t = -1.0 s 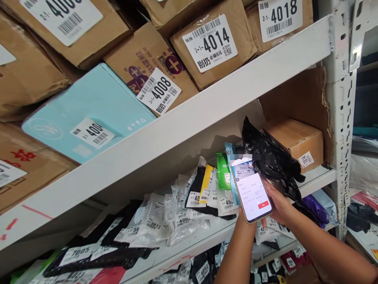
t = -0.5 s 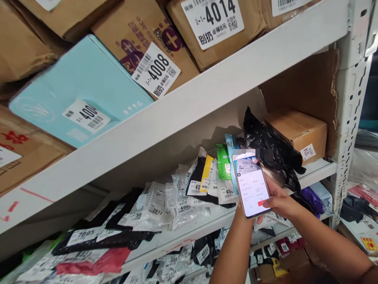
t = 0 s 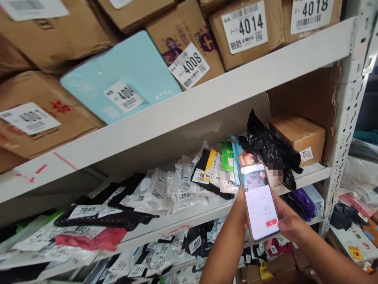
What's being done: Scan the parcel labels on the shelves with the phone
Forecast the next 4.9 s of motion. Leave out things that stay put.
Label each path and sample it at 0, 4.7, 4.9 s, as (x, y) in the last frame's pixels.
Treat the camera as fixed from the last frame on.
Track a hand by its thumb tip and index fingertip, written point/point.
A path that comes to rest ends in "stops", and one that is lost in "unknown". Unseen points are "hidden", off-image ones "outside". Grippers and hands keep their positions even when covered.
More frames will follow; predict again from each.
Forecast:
smartphone: (259, 202) (264, 217) (280, 225)
right hand: (275, 230)/(254, 183) (281, 255)/(258, 189) (303, 267)/(273, 197)

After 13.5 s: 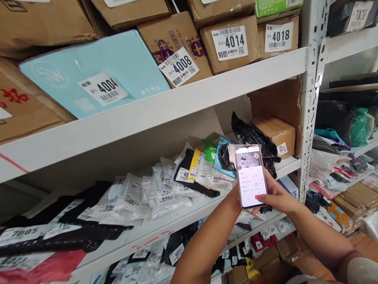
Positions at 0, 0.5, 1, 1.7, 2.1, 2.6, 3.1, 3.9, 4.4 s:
smartphone: (251, 177) (278, 181) (290, 183) (303, 186) (313, 186) (310, 190) (290, 185) (287, 184) (257, 156)
large crinkled black plastic parcel: (258, 143) (258, 143) (258, 143) (249, 148) (254, 145) (247, 146) (241, 145) (259, 142) (259, 142)
black parcel with white and blue label: hidden hidden hidden hidden hidden hidden (251, 140) (228, 131) (189, 165)
small black parcel with white label: hidden (230, 157) (230, 157) (225, 150) (225, 150) hidden hidden hidden hidden
right hand: (254, 200)/(250, 161) (280, 206)/(274, 168) (298, 210)/(284, 171) (320, 209)/(304, 172) (328, 211)/(313, 175) (327, 211)/(309, 177) (312, 205)/(281, 170) (297, 186)/(273, 185) (256, 158)/(245, 156)

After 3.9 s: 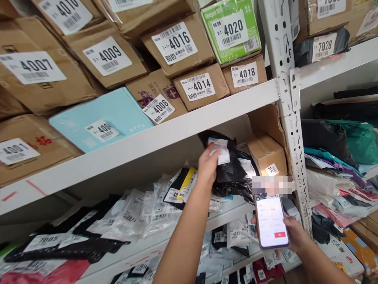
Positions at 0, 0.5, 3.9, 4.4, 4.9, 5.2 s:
smartphone: (270, 216) (241, 181) (224, 209) (232, 208) (264, 213) (276, 211)
black parcel with white and blue label: (220, 151) (165, 196) hidden hidden hidden (215, 174)
left hand: (220, 150)/(215, 143) (169, 185)/(163, 173) unknown
right hand: (280, 220)/(257, 215) (238, 185)/(231, 180) (224, 227)/(224, 190) (231, 233)/(235, 189) (263, 238)/(271, 194) (275, 231)/(285, 196)

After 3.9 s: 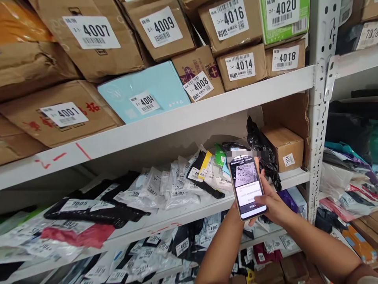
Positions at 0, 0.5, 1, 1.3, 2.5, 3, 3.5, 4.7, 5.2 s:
smartphone: (247, 186) (252, 188) (281, 195) (292, 194) (314, 197) (310, 199) (311, 200) (270, 169) (270, 170)
black parcel with white and blue label: hidden hidden hidden (238, 155) (249, 157) (243, 153) (243, 153) hidden hidden
right hand: (250, 199)/(244, 171) (254, 206)/(253, 172) (284, 213)/(286, 181) (294, 209)/(299, 183) (323, 214)/(315, 182) (318, 217)/(310, 183) (320, 222)/(310, 183) (280, 165)/(266, 156) (279, 165)/(266, 157)

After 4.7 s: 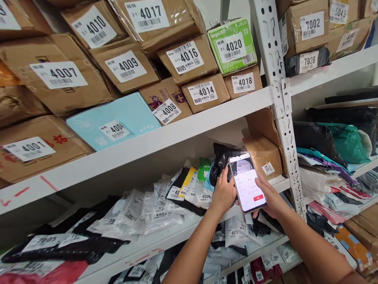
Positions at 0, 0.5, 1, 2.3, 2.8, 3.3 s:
smartphone: (247, 182) (247, 183) (249, 184) (282, 205) (285, 205) (285, 207)
large crinkled black plastic parcel: hidden hidden (224, 161) (233, 172) stops
right hand: (252, 179)/(245, 168) (252, 179)/(245, 170) (252, 197)/(247, 171) (288, 227)/(288, 190) (291, 220)/(291, 193) (291, 223)/(289, 193)

